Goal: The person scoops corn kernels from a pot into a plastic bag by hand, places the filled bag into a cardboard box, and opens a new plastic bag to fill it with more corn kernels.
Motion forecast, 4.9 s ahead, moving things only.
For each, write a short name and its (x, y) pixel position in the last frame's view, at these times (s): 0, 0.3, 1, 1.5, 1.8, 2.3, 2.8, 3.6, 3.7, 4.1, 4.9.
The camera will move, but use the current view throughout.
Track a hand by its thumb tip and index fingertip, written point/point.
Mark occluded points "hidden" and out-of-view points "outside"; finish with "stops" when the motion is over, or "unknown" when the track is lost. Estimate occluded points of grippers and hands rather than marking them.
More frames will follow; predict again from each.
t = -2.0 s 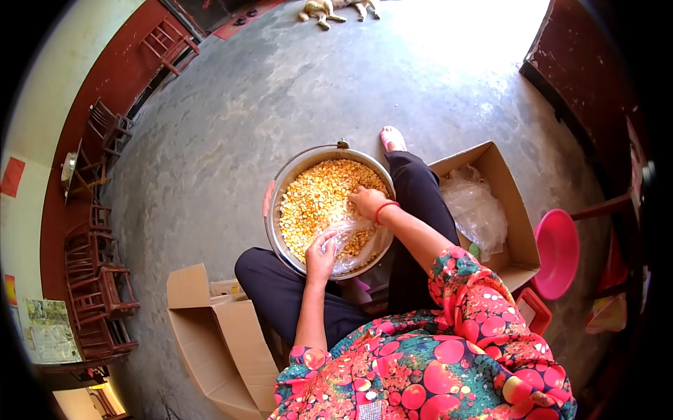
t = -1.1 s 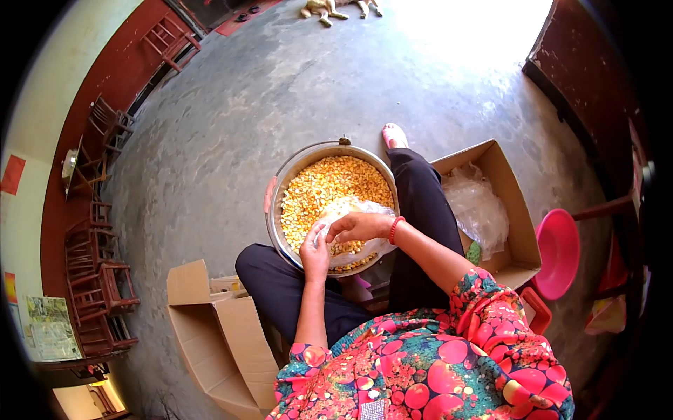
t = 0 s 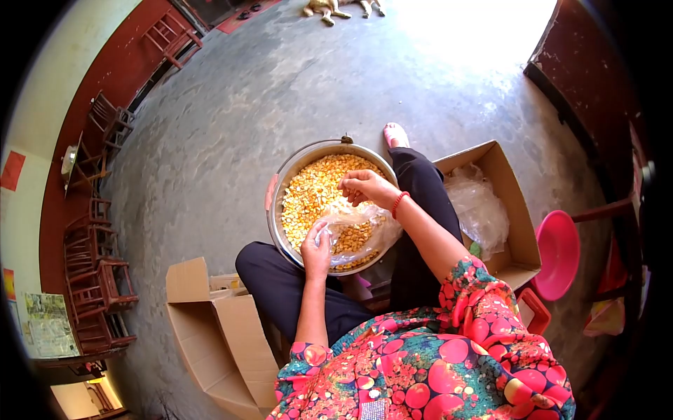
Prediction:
clear plastic bag of corn kernels: (355, 233) (354, 236) (352, 237) (354, 234) (354, 235) (348, 222) (359, 223) (345, 230) (344, 226) (342, 228) (339, 226)
left hand: (325, 232)/(326, 223) (322, 231)/(322, 222) (323, 233)/(324, 223) (325, 233)/(324, 223) (323, 232)/(321, 223) (316, 231)/(314, 219) (332, 235)/(336, 226) (320, 234)/(324, 226) (316, 232)/(319, 224) (316, 231)/(318, 223) (302, 231)/(302, 222)
right hand: (347, 180)/(344, 187) (336, 234)/(331, 237) (363, 200)/(358, 193) (344, 185)/(340, 188) (337, 239)/(331, 239) (346, 197)/(340, 182) (356, 168)/(357, 169) (353, 183)/(354, 189) (355, 170)/(354, 173) (334, 205)/(331, 209) (365, 196)/(360, 190)

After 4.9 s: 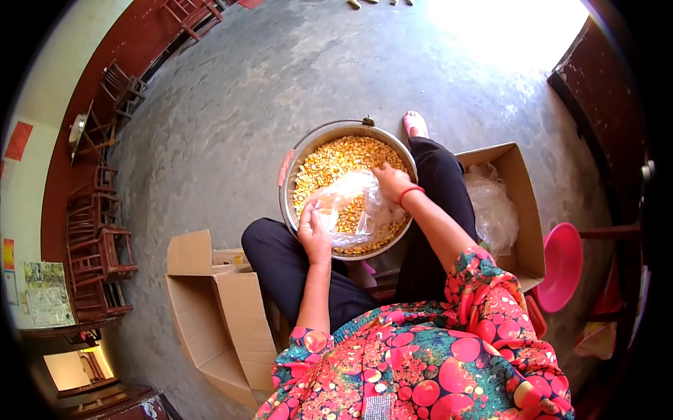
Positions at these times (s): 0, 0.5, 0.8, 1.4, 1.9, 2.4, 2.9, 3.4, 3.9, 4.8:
clear plastic bag of corn kernels: (353, 209) (359, 205) (359, 211) (356, 213) (351, 205) (347, 205) (350, 203) (328, 204) (344, 216) (355, 218)
left hand: (315, 211)/(316, 202) (337, 211)/(333, 201) (342, 217)/(337, 207) (333, 215)/(331, 203) (323, 212)/(322, 199) (323, 213)/(320, 200) (301, 203)/(297, 192) (291, 206)/(293, 193) (305, 220)/(307, 205) (334, 214)/(338, 225)
right hand: (381, 181)/(377, 175) (372, 165)/(371, 169) (363, 163)/(355, 165) (358, 206)/(349, 203) (355, 228)/(351, 226) (359, 218)/(356, 221) (412, 174)/(396, 159) (379, 195)/(368, 185) (367, 205)/(356, 167) (386, 191)/(359, 164)

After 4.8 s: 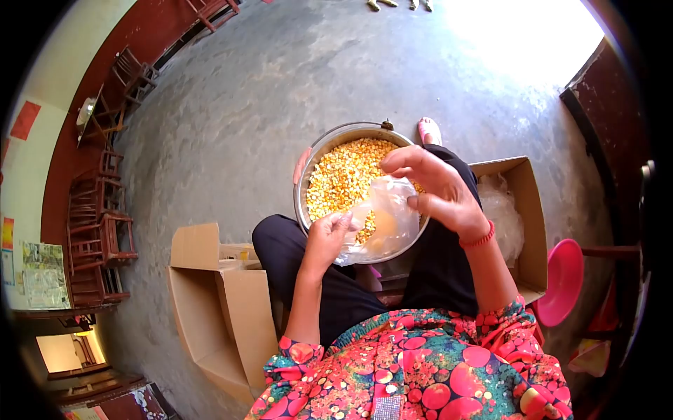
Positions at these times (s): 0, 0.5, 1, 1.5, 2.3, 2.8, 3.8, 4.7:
left hand: (352, 217)/(355, 228) (335, 205)/(343, 214) (361, 213)/(366, 214) (347, 206)/(351, 209) (351, 206)/(361, 206) (357, 212)/(366, 215) (362, 211)/(367, 205) (342, 206)/(348, 202)
right hand: (416, 199)/(392, 169) (388, 222)/(385, 210) (374, 193)/(375, 183) (370, 164)/(365, 170) (384, 207)/(378, 199) (399, 213)/(407, 219) (377, 181)/(377, 183) (376, 179)/(369, 187)

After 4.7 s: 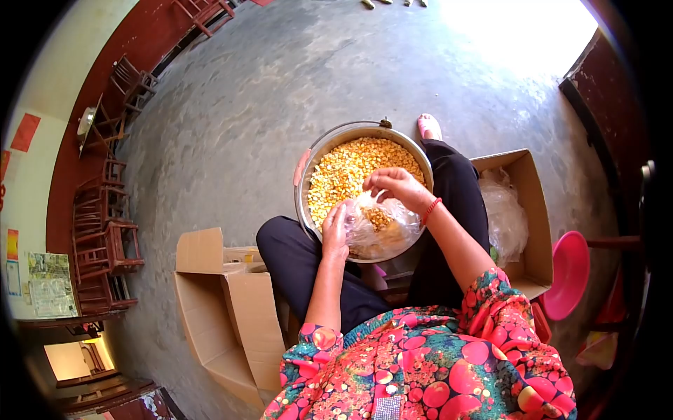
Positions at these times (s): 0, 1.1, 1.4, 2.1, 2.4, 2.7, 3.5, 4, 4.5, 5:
left hand: (343, 206)/(349, 202) (359, 210)/(364, 209) (345, 206)/(352, 204) (381, 222)/(385, 220) (381, 223)/(384, 223) (353, 208)/(357, 207) (341, 205)/(348, 203) (331, 204)/(338, 203) (327, 205)/(338, 202) (356, 210)/(362, 205)
right hand: (375, 179)/(369, 187) (375, 175)/(369, 177) (366, 209)/(358, 209) (378, 185)/(376, 176) (374, 193)/(373, 190) (381, 169)/(379, 171) (366, 214)/(363, 213) (380, 191)/(377, 188) (378, 230)/(375, 235) (390, 176)/(391, 168)

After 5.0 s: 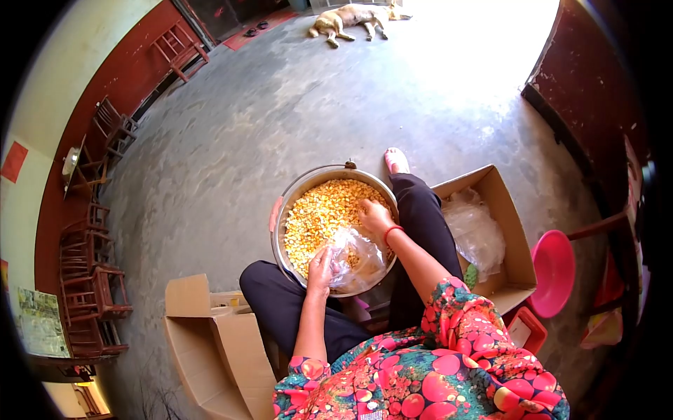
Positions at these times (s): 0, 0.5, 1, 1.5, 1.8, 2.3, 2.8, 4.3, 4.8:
clear plastic bag of corn kernels: (354, 261) (354, 262) (354, 270) (347, 259) (343, 260) (343, 270) (333, 296) (356, 255) (362, 255)
left hand: (329, 249)/(334, 244) (327, 248)/(334, 245) (322, 246)/(329, 247) (314, 246)/(317, 242) (311, 254)/(305, 246) (301, 268)/(296, 258) (250, 283)/(246, 271) (362, 278)/(360, 262) (370, 284)/(340, 258)
right hand: (358, 214)/(359, 206) (351, 213)/(350, 215) (333, 227)/(329, 233) (370, 240)/(356, 226) (379, 240)/(378, 239) (372, 256)/(369, 249) (343, 259)/(335, 238) (347, 277)/(343, 251) (354, 267)/(345, 255)

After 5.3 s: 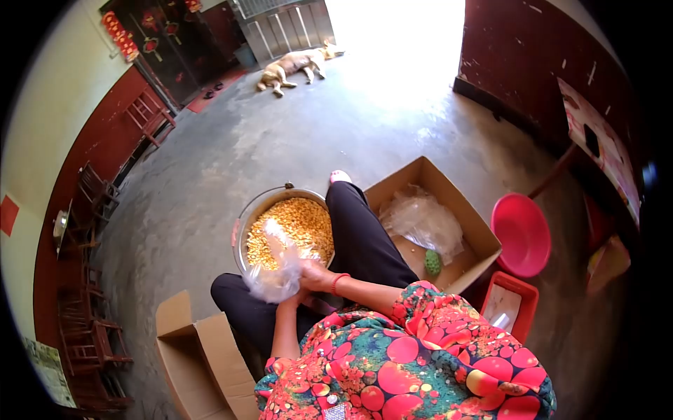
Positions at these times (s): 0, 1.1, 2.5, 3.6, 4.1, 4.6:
clear plastic bag of corn kernels: (278, 275) (262, 288) (293, 281) (281, 281) (297, 279) (305, 293)
left hand: (312, 280)/(299, 262) (268, 265)/(283, 263) (308, 273)/(302, 264) (296, 281)/(293, 272) (295, 279)/(300, 278) (304, 277)/(300, 266)
right hand: (299, 276)/(288, 271) (303, 254)/(302, 250) (294, 290)/(286, 283) (281, 273)/(270, 266) (281, 274)/(273, 271) (307, 274)/(294, 252)

